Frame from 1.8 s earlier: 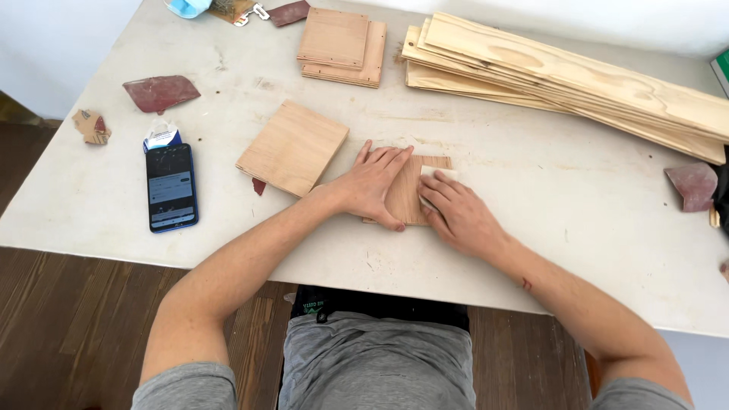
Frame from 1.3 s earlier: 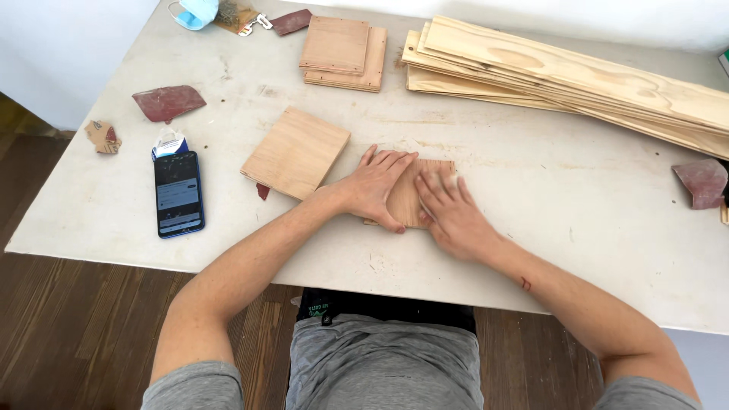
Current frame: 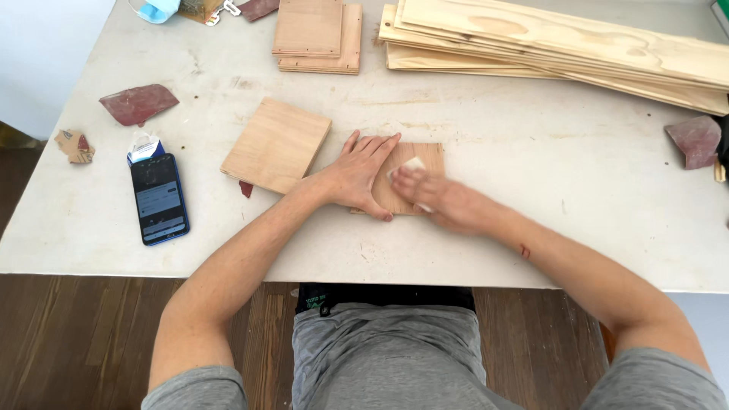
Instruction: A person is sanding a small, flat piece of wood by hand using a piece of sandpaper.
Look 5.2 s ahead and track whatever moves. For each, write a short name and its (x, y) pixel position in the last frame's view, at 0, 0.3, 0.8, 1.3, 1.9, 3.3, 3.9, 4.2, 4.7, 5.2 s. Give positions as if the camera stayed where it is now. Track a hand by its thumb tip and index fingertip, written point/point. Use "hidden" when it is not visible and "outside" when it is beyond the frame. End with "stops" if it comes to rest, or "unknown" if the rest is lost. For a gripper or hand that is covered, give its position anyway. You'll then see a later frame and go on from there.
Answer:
thin square plywood piece: (398, 179) (398, 176) (393, 189) (394, 191) (392, 191) (415, 177) (409, 178) (408, 173) (418, 180) (414, 161)
small whitish sandpaper piece: (412, 182) (422, 169) (424, 197) (434, 185) (437, 168) (501, 157) (501, 157) (501, 157) (501, 157) (496, 163)
left hand: (393, 220)/(399, 134) (393, 221)/(400, 134) (380, 231)/(404, 152) (379, 233)/(406, 156) (380, 234)/(405, 160) (419, 187)/(436, 188) (412, 178)/(429, 181) (413, 188)/(427, 181) (414, 186)/(446, 195) (388, 207)/(431, 144)
right hand: (419, 196)/(397, 177) (421, 190)/(401, 169) (420, 224)/(406, 192) (424, 201)/(420, 167) (432, 185)/(428, 155) (461, 206)/(450, 187) (445, 210)/(439, 189) (428, 207)/(430, 186) (448, 195)/(458, 200) (476, 148)/(476, 140)

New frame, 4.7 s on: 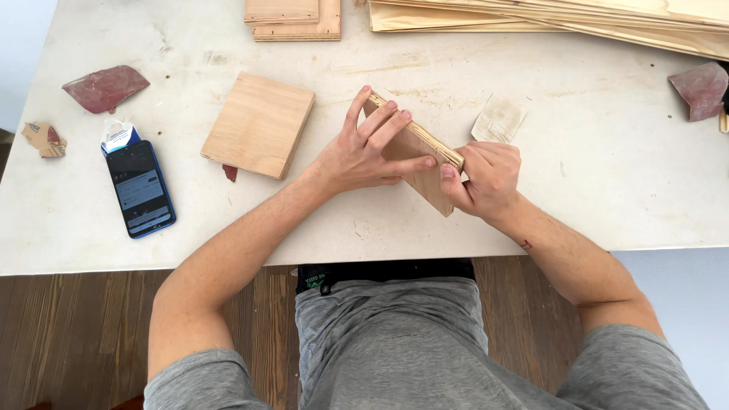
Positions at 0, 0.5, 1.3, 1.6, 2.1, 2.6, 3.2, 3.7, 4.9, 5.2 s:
thin square plywood piece: (412, 151) (407, 131) (386, 155) (384, 155) (383, 156) (382, 163) (388, 168) (388, 169) (384, 166) (384, 164)
small whitish sandpaper piece: (499, 121) (494, 128) (418, 139) (424, 147) (422, 168) (406, 179) (422, 137) (411, 161) (403, 155) (402, 154)
left hand: (409, 158)/(442, 166) (383, 183)/(424, 112) (385, 203)/(397, 113) (387, 202)/(393, 117) (385, 201)/(396, 119) (379, 206)/(388, 125) (380, 137)/(385, 129) stops
right hand: (445, 165)/(455, 171) (472, 113)/(471, 104) (420, 169)/(408, 154) (418, 168)/(413, 143) (417, 192)/(398, 153) (408, 212)/(386, 175) (402, 165)/(401, 127) (395, 186)/(389, 147) (396, 181)/(382, 148) (399, 178)/(384, 145)

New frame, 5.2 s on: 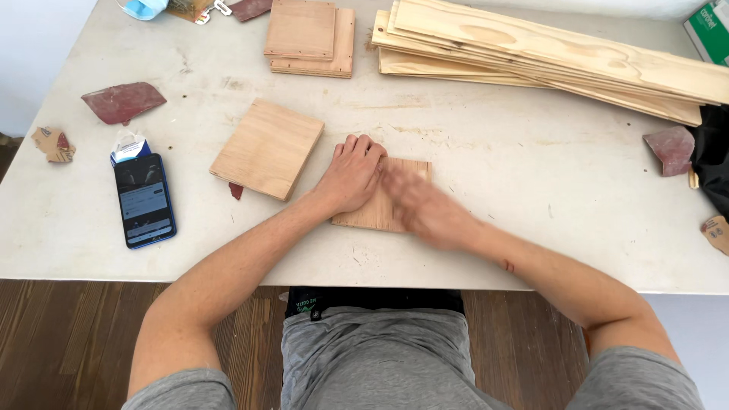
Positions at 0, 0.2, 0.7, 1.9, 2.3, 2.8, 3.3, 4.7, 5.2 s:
small whitish sandpaper piece: (402, 186) (410, 179) (399, 190) (415, 166) (416, 202) (419, 194) (405, 181) (425, 182) (438, 195)
right hand: (397, 208)/(385, 176) (398, 204)/(392, 171) (395, 216)/(378, 186) (404, 196)/(388, 164) (418, 229)/(398, 201) (423, 217)/(400, 197) (405, 204)/(385, 183) (425, 200)/(406, 181) (436, 215)/(418, 191)

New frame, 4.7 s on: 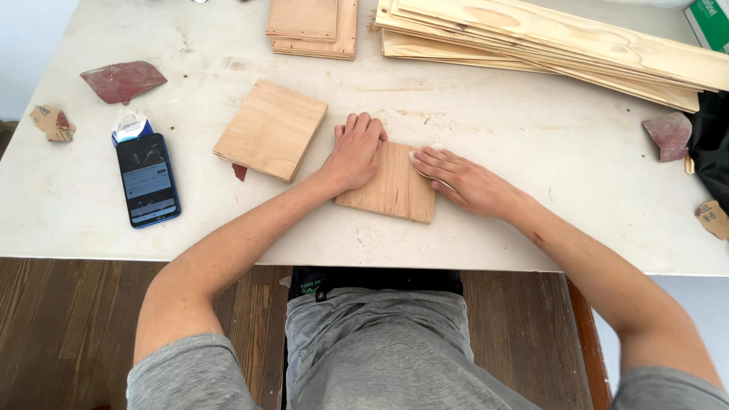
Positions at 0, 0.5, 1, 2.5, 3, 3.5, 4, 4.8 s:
thin square plywood piece: (388, 179) (388, 183) (390, 182) (376, 167) (379, 167) (380, 174) (381, 186) (378, 189)
small whitish sandpaper piece: (431, 165) (443, 178) (420, 205) (394, 159) (413, 157) (416, 163) (392, 194) (414, 186)
left hand: (374, 141)/(382, 143) (377, 142)/(384, 144) (377, 140)/(385, 144) (361, 137)/(385, 120) (363, 134)/(387, 123) (370, 140)/(388, 129) (373, 148)/(390, 139) (397, 148)/(405, 154)
right hand: (430, 184)/(411, 165) (441, 198)/(423, 174) (421, 228)/(401, 202) (394, 185)/(374, 162) (414, 186)/(392, 167) (412, 188)/(396, 166) (397, 222)/(373, 194) (426, 195)/(388, 180)

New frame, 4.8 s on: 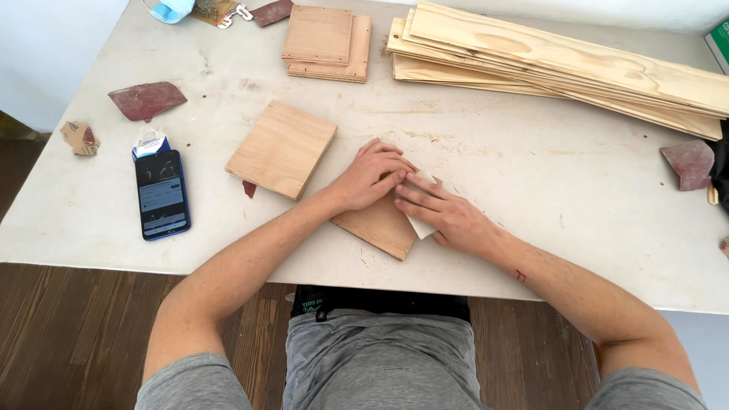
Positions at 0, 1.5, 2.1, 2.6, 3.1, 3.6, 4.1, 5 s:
small whitish sandpaper piece: (420, 207) (417, 190) (424, 175) (421, 183) (412, 204) (425, 184) (420, 187) (392, 214)
left hand: (404, 169)/(413, 175) (389, 165)/(401, 161) (379, 168)/(400, 163) (375, 167)/(398, 158) (378, 166)/(397, 162) (378, 166)/(398, 163) (372, 168)/(392, 161) (367, 170)/(388, 162)
right hand: (433, 217)/(395, 201) (407, 220)/(395, 186) (410, 202)/(397, 176) (408, 208)/(405, 173) (396, 227)/(395, 188) (406, 215)/(403, 179) (408, 215)/(401, 179) (395, 241)/(380, 218)

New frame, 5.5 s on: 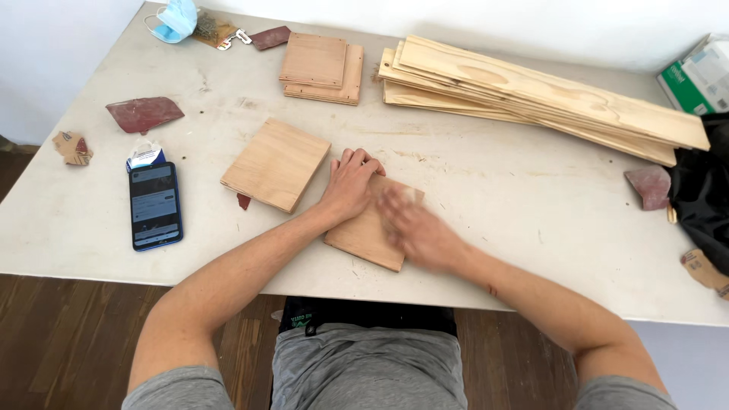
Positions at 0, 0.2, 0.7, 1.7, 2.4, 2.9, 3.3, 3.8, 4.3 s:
small whitish sandpaper piece: (398, 207) (399, 211) (392, 221) (418, 186) (394, 207) (408, 189) (421, 186) (411, 208) (403, 187)
left hand: (360, 183)/(380, 178) (360, 183)/(381, 178) (362, 184)/(380, 177) (361, 181)/(380, 179) (364, 186)/(380, 179) (364, 184)/(380, 178) (359, 181)/(377, 176) (356, 185)/(374, 174) (372, 175)/(359, 169)
right hand: (388, 233)/(379, 199) (387, 241)/(378, 206) (384, 241)/(373, 208) (404, 210)/(399, 179) (388, 237)/(375, 205) (395, 227)/(385, 196) (403, 212)/(403, 180) (391, 236)/(393, 200) (392, 212)/(389, 180)

